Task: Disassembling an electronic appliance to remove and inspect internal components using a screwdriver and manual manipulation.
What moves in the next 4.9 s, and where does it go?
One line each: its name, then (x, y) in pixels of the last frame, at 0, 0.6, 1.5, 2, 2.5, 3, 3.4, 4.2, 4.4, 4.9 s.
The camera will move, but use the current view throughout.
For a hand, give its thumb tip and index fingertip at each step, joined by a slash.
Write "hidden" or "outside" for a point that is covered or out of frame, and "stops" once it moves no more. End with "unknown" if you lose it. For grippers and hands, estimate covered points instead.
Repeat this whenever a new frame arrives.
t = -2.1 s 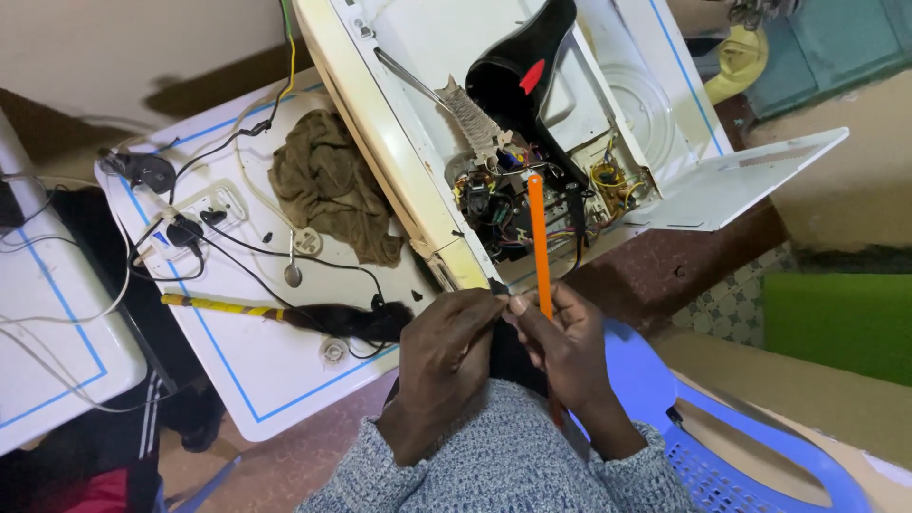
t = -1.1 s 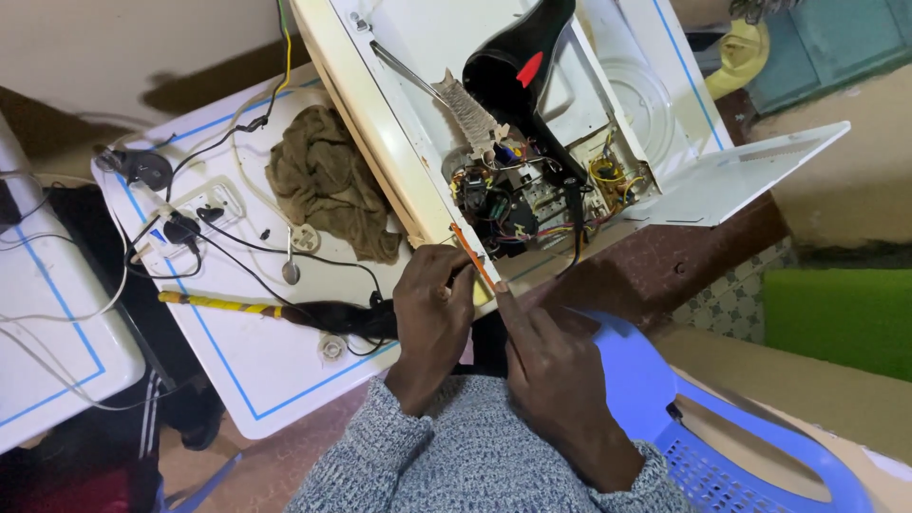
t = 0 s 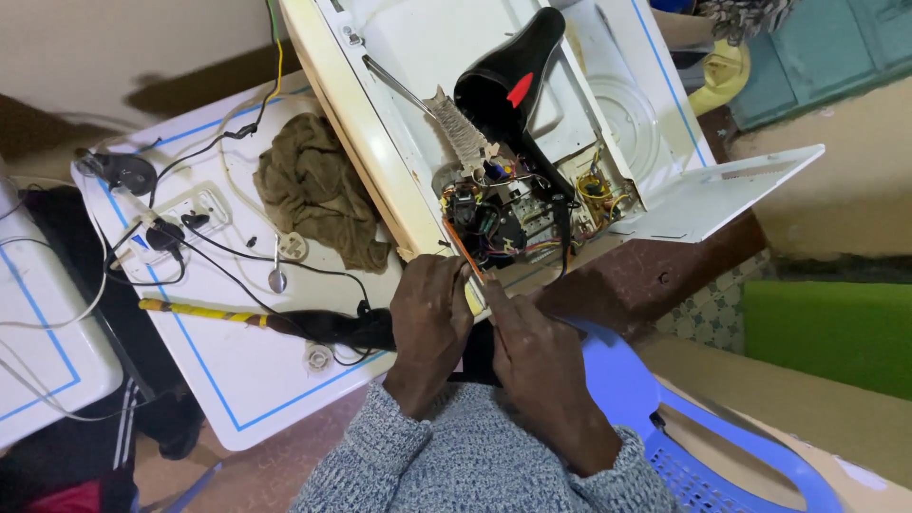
orange hacksaw blade: (486, 286) (480, 285) (486, 295) (479, 278) (487, 291) (467, 270) (471, 286) (450, 273) stops
small black plastic piece: (466, 266) (463, 268) (463, 261) (465, 261) (463, 258) (451, 252) (444, 247) (435, 249) (439, 245) (443, 258)
left hand: (460, 270)/(464, 263) (453, 273)/(457, 263) (457, 263)/(460, 258) (459, 264)/(461, 254) (457, 265)/(460, 258) (454, 262)/(449, 257) (436, 257)/(440, 247) (422, 260)/(431, 247) (421, 263)/(432, 243) (440, 261)/(443, 259)
right hand: (497, 326)/(487, 279) (501, 327)/(481, 278) (505, 328)/(487, 276) (506, 321)/(488, 268) (499, 333)/(494, 282) (489, 302)/(473, 256) (492, 334)/(471, 282) (480, 307)/(456, 262) (485, 306)/(457, 260) (474, 308)/(453, 274)

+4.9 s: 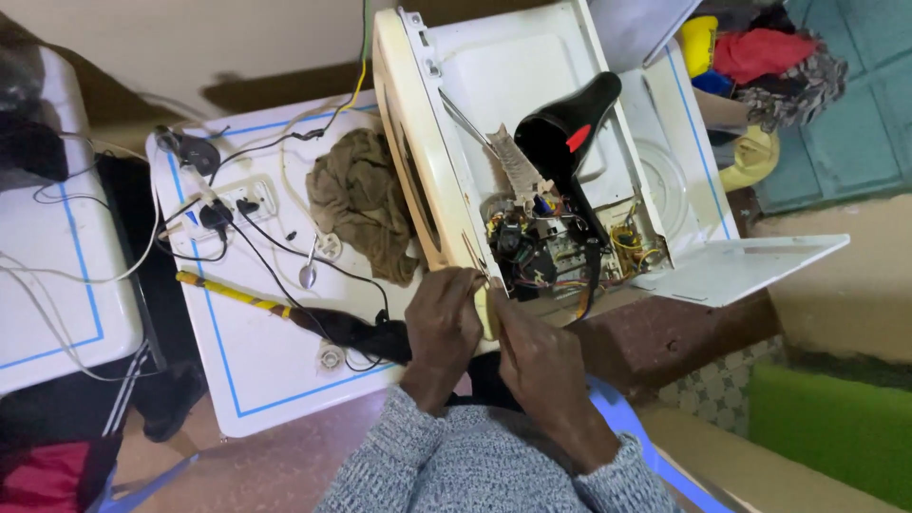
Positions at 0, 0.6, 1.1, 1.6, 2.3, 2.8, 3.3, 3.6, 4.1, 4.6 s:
orange hacksaw blade: (487, 295) (505, 291) (512, 297) (524, 318) (523, 321) (501, 276) (522, 328) (517, 310) (510, 299) (508, 288)
small black plastic piece: (480, 276) (497, 267) hidden hidden hidden hidden hidden hidden hidden hidden
left hand: (476, 278)/(480, 277) (494, 274)/(492, 269) (496, 280)/(496, 284) (484, 282)/(497, 264) (488, 265)/(496, 258) (481, 277)/(494, 265) (493, 273)/(497, 268) (496, 272)/(500, 270) (503, 283)/(502, 279) (487, 286)/(500, 282)
right hand: (502, 329)/(487, 293) (510, 309)/(502, 281) (514, 311)/(509, 290) (529, 334)/(524, 312) (529, 331)/(522, 312) (510, 297)/(502, 272) (527, 344)/(520, 318) (525, 324)/(513, 303) (523, 320)/(509, 296) (520, 320)/(514, 274)

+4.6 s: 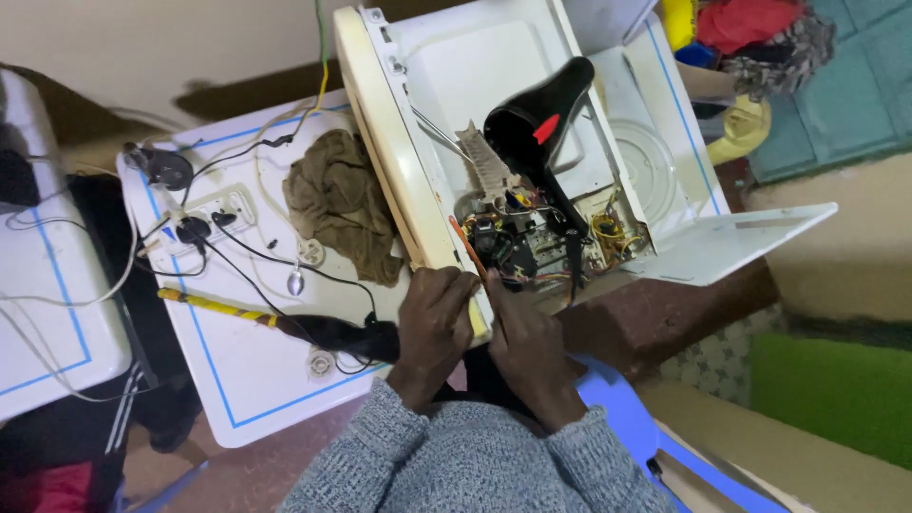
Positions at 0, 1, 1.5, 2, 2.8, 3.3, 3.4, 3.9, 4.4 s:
orange hacksaw blade: (487, 285) (461, 267) (480, 301) (500, 316) (496, 299) (491, 295) (494, 299) (495, 307) (526, 298)
small black plastic piece: hidden (439, 298) (478, 334) (495, 336) (502, 318) (497, 313) (492, 316) (440, 282) (480, 291)
left hand: (463, 286)/(475, 281) (440, 315)/(439, 286) (465, 334)/(473, 301) (489, 341)/(495, 340) (500, 312)/(500, 311) (486, 306)/(495, 318) (476, 313)/(483, 316) (438, 299)/(440, 272) (479, 304)/(485, 282)
right hand: (502, 316)/(492, 271) (463, 264)/(462, 250) (484, 345)/(491, 316) (499, 343)/(501, 342) (510, 329)/(509, 323) (515, 319)/(513, 311) (511, 320)/(506, 307) (519, 332)/(514, 330) (541, 308)/(521, 294)

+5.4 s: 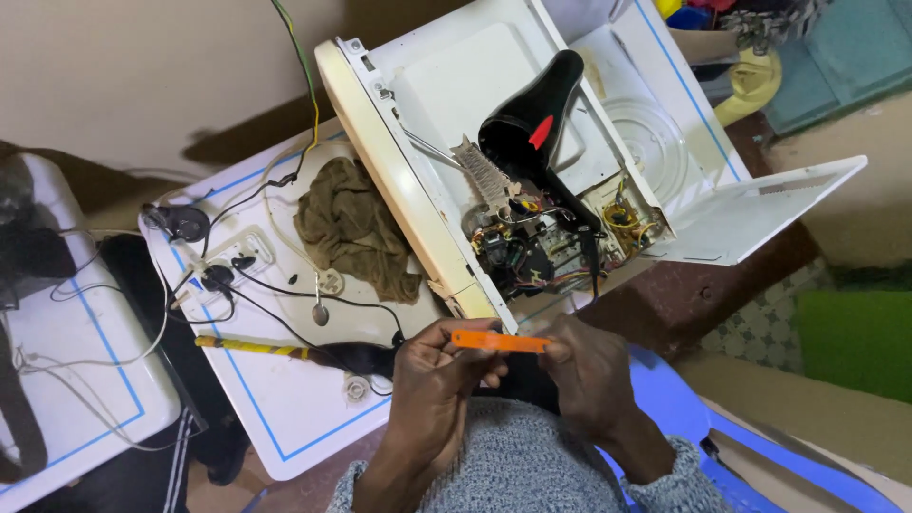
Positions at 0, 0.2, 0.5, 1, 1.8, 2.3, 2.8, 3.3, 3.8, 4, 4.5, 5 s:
orange hacksaw blade: (542, 346) (526, 354) (521, 361) (533, 358) (523, 354) (519, 376) (560, 309) (497, 320) (466, 327) (471, 310) (443, 319) (431, 292)
small black plastic piece: (513, 331) (516, 336) (512, 342) (510, 340) (507, 336) (506, 361) (493, 345) hidden hidden hidden hidden hidden
left hand: (500, 353)/(496, 328) (518, 360)/(506, 335) (511, 359)/(509, 341) (519, 376)/(514, 358) (510, 364)/(501, 335) (500, 384)/(496, 356) (492, 354)/(485, 347) (469, 352)/(478, 341) (462, 298)/(479, 323) (436, 263)/(465, 288) (396, 270)/(426, 294) (390, 237)/(420, 266)
right hand: (556, 346)/(543, 363) (536, 354)/(532, 373) (531, 360)/(534, 376) (542, 360)/(529, 368) (532, 349)/(521, 364) (528, 376)/(529, 386) (565, 324)/(559, 298) (502, 315)/(499, 312) (506, 348)/(503, 340) (737, 404)/(728, 387) (678, 262)/(659, 261) (653, 431)/(639, 424)

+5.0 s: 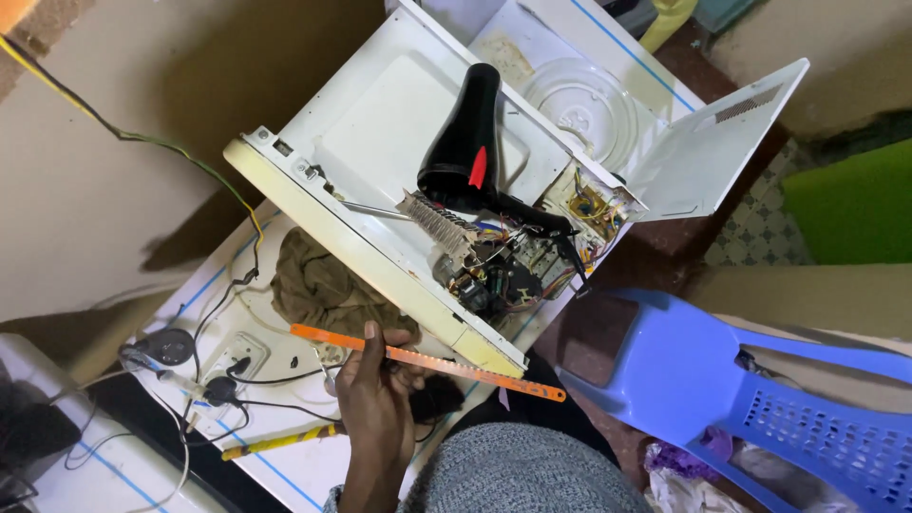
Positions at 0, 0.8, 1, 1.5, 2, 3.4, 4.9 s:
orange hacksaw blade: (428, 362) (405, 321) (398, 325) (391, 347) (419, 374) (501, 375) (533, 359)
left hand: (369, 325)/(409, 338) (352, 287)/(393, 299) (341, 296)/(379, 306) (328, 321)/(371, 326) (367, 348)/(409, 352) (493, 378)/(486, 360) (504, 362)/(491, 351)
right hand: (687, 395)/(672, 390) (690, 466)/(676, 465) unknown

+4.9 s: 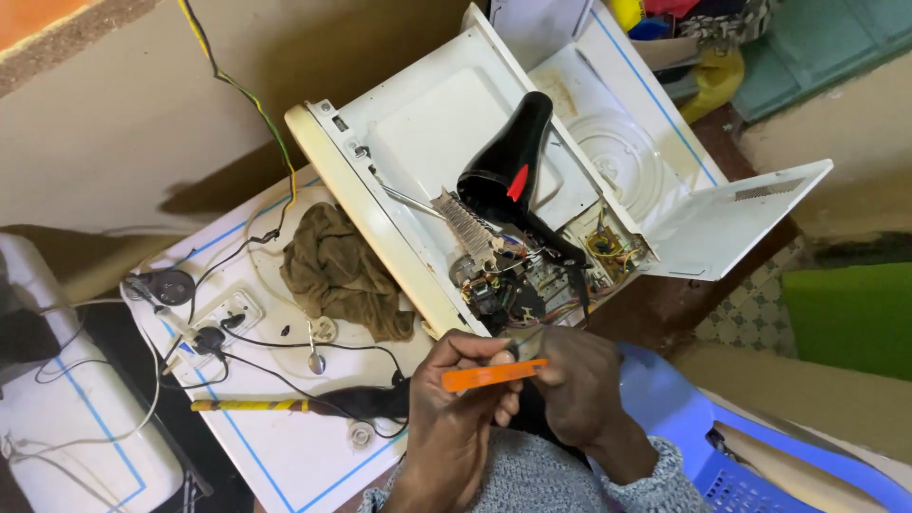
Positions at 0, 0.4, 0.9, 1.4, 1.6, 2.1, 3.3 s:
orange hacksaw blade: (539, 366) (511, 369) (564, 351) (554, 316) (569, 339) (533, 383) (571, 312)
small black plastic piece: (513, 348) (505, 353) (487, 347) (512, 368) (494, 351) (524, 362) (514, 368)
left hand: (510, 363)/(499, 351) (499, 370)/(496, 358) (485, 353)/(483, 346) (503, 375)/(491, 369) (493, 360)/(491, 350) (511, 366)/(509, 365) (504, 371)/(506, 368)
right hand: (544, 366)/(551, 382) (526, 387)/(533, 379) (580, 356)/(583, 373) (552, 341)/(565, 350) (592, 347)/(585, 363) (548, 393)/(544, 383) (531, 356)/(520, 365)

